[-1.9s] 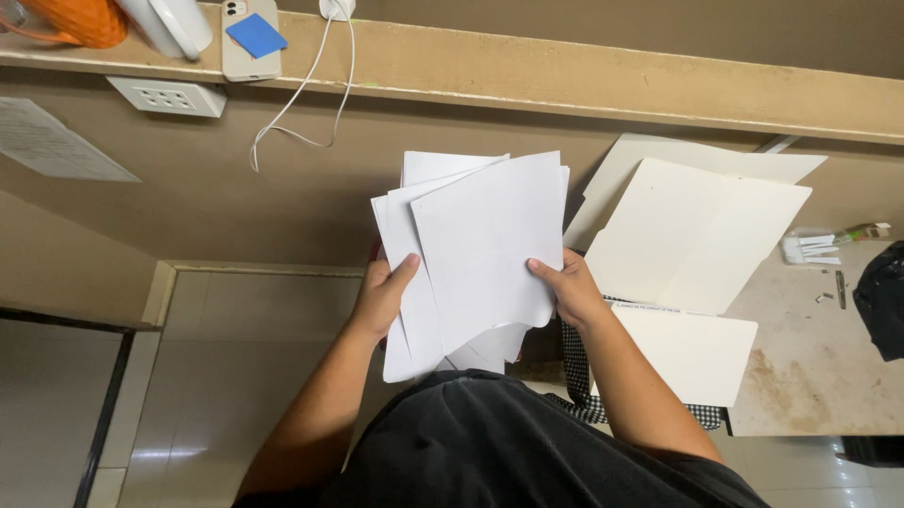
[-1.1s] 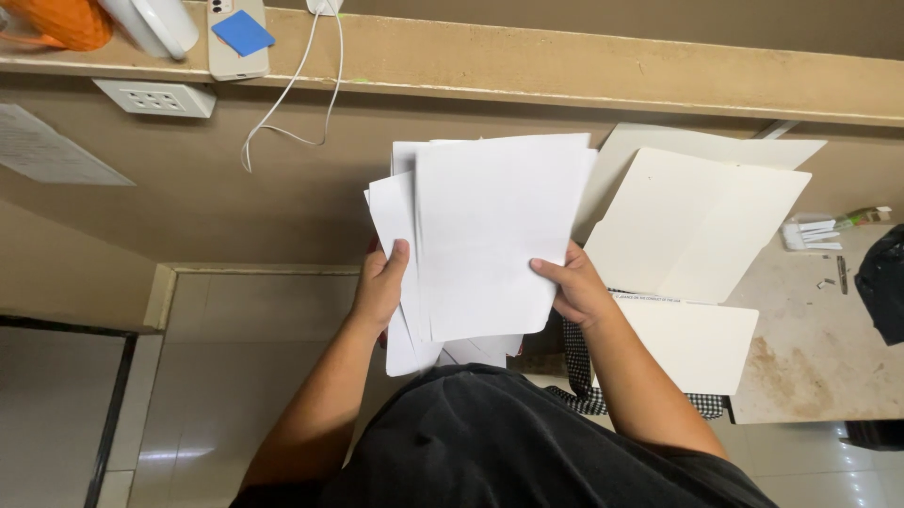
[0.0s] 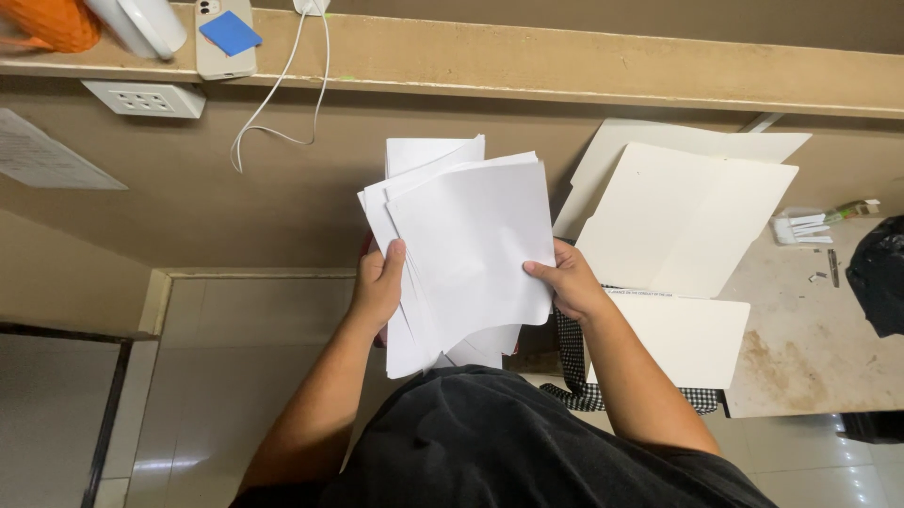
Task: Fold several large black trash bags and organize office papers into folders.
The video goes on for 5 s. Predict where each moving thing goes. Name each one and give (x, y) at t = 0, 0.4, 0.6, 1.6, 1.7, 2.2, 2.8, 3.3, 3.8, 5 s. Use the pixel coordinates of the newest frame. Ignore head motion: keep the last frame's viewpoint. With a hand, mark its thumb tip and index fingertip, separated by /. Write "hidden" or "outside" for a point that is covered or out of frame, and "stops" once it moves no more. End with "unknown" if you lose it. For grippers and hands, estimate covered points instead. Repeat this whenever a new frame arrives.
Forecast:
stack of white papers: (459, 254) (463, 253) (460, 257) (444, 259) (441, 260) (409, 259) (450, 291) (570, 341) (713, 444) (884, 448)
left hand: (399, 242)/(418, 253) (396, 243)/(414, 267) (398, 262)/(416, 266) (406, 259)/(414, 261) (406, 266)/(413, 261) (375, 274)/(375, 276) (406, 290)/(407, 278) (539, 331)/(533, 322) (698, 406)/(686, 402) (880, 424)/(878, 403)
right hand: (526, 265)/(520, 244) (533, 261)/(528, 236) (526, 263)/(521, 234) (494, 274)/(494, 233) (486, 267)/(493, 228) (460, 260)/(475, 217) (487, 307)/(492, 285) (611, 370)/(611, 347) (779, 491)/(783, 456) outside

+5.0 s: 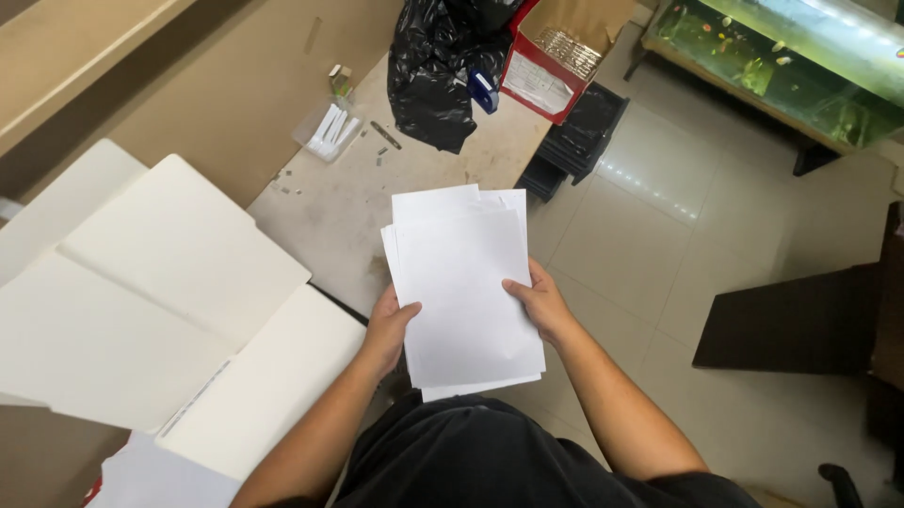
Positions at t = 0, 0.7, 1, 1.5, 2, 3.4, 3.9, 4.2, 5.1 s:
stack of white papers: (463, 292) (441, 177) (431, 179) (422, 187) (424, 199) (445, 168) stops
thin set of white sheets: hidden hidden hidden hidden hidden (420, 145) (406, 162) (398, 197) (351, 181)
left hand: (418, 303)/(418, 275) (400, 227)/(380, 213) (407, 229)/(377, 223) (434, 256)/(410, 258) (448, 282)/(423, 280) (394, 156)/(393, 154) (385, 161)/(382, 155) (359, 185)/(358, 180) (301, 196)/(306, 191)
right hand: (504, 283)/(503, 255) (467, 193)/(449, 175) (450, 190)/(432, 176) (452, 201)/(456, 178) (465, 197)/(467, 191) (454, 142)/(455, 85) (390, 136)/(385, 130) (384, 145)/(369, 125) (407, 146)/(405, 138)

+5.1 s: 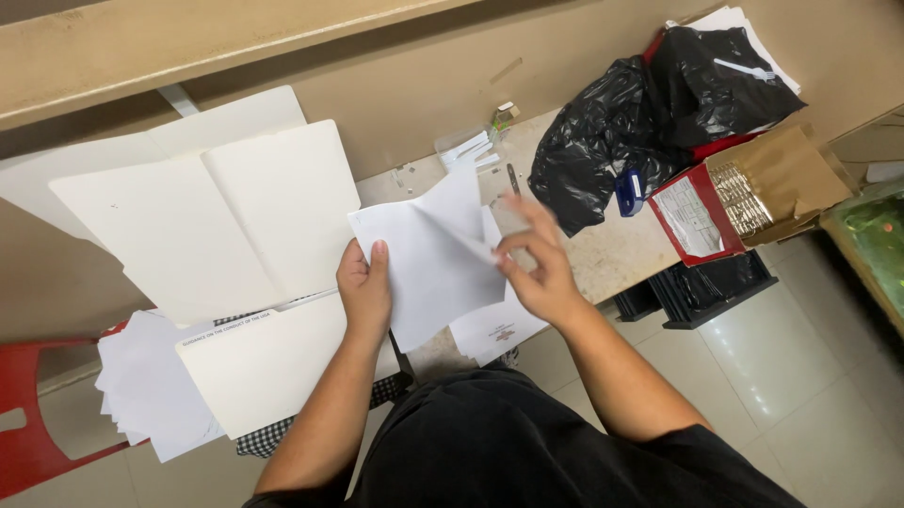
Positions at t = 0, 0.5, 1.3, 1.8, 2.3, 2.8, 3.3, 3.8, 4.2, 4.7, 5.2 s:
stack of white papers: (497, 317) (497, 317) (479, 316) (481, 295) (511, 312) stops
thin set of white sheets: (431, 257) (465, 277) (456, 241) (436, 218) (470, 237) (459, 234) (487, 238) (507, 231) (512, 260) (537, 274) (543, 259)
left hand: (380, 242)/(388, 237) (400, 239)/(406, 226) (398, 229)/(399, 216) (392, 224)/(392, 211) (424, 230)/(428, 218) (405, 230)/(410, 220) (441, 236)/(433, 220) (449, 233)/(448, 220) (459, 242)/(461, 229) (489, 250)/(492, 235) (483, 247)/(482, 234)
right hand: (499, 259)/(502, 253) (477, 225)/(482, 177) (503, 278)/(519, 274) (527, 294)/(542, 277) (509, 215)/(507, 203) (517, 205)/(520, 194) (543, 198)/(554, 195) (570, 225)/(578, 218) (581, 201)/(588, 181) (541, 210)/(532, 171) (586, 191)/(594, 185)

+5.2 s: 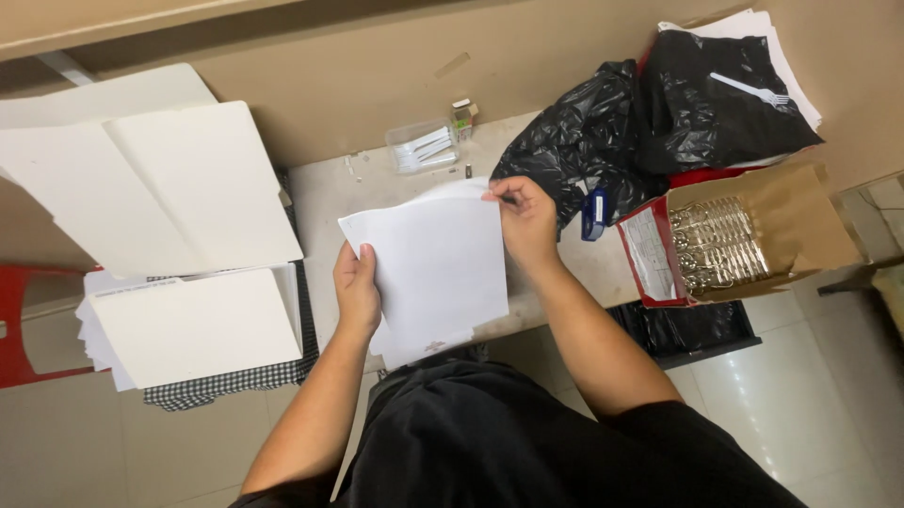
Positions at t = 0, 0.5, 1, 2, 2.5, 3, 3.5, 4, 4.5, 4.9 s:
thin set of white sheets: (431, 265) (446, 268) (445, 277) (394, 236) (416, 247) (420, 224) (424, 242) (419, 262) (417, 257) (390, 248)
blue stapler: (595, 213) (595, 213) (595, 213) (610, 197) (602, 212) (586, 180) (478, 168) (458, 202) (456, 209) (457, 215)
left hand: (366, 245)/(377, 231) (374, 240)/(386, 225) (376, 241)/(390, 228) (363, 247)/(374, 237) (375, 236)/(385, 234) (383, 220)/(390, 221) (397, 222)/(394, 224) (399, 224)/(397, 225) (407, 224)/(405, 223) (435, 240)/(409, 211)
right hand: (489, 200)/(494, 195) (498, 210)/(507, 173) (467, 206)/(474, 189) (571, 208)/(586, 188) (585, 233)/(593, 215) (589, 199)/(604, 195) (503, 151)/(473, 135) (455, 217)/(448, 167) (450, 227)/(458, 179) (446, 241)/(456, 195)

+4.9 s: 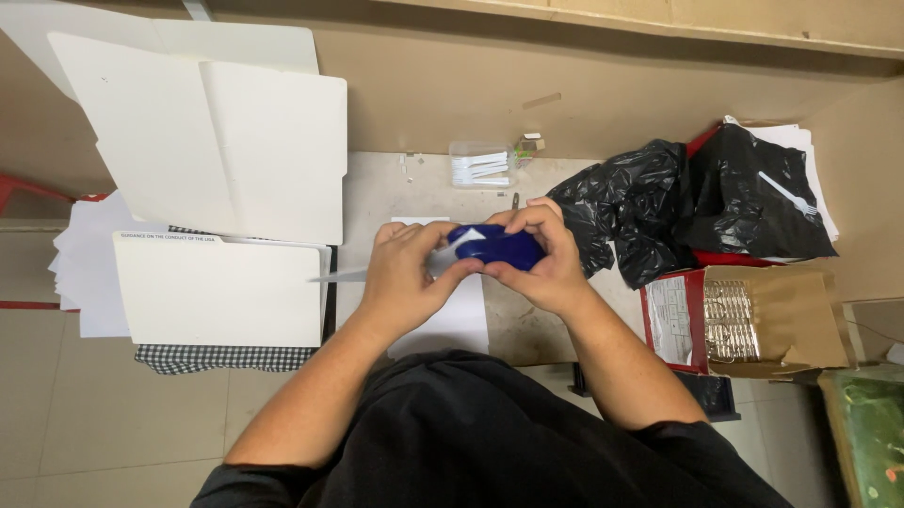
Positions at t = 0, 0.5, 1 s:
thin set of white sheets: (431, 265) (464, 287) (460, 275)
blue stapler: (497, 247) (492, 244) (525, 241)
left hand: (480, 270)/(460, 234) (467, 265)/(454, 202) (435, 247)/(432, 238)
right hand: (485, 272)/(511, 230) (495, 259)/(516, 215) (523, 237)/(523, 232)

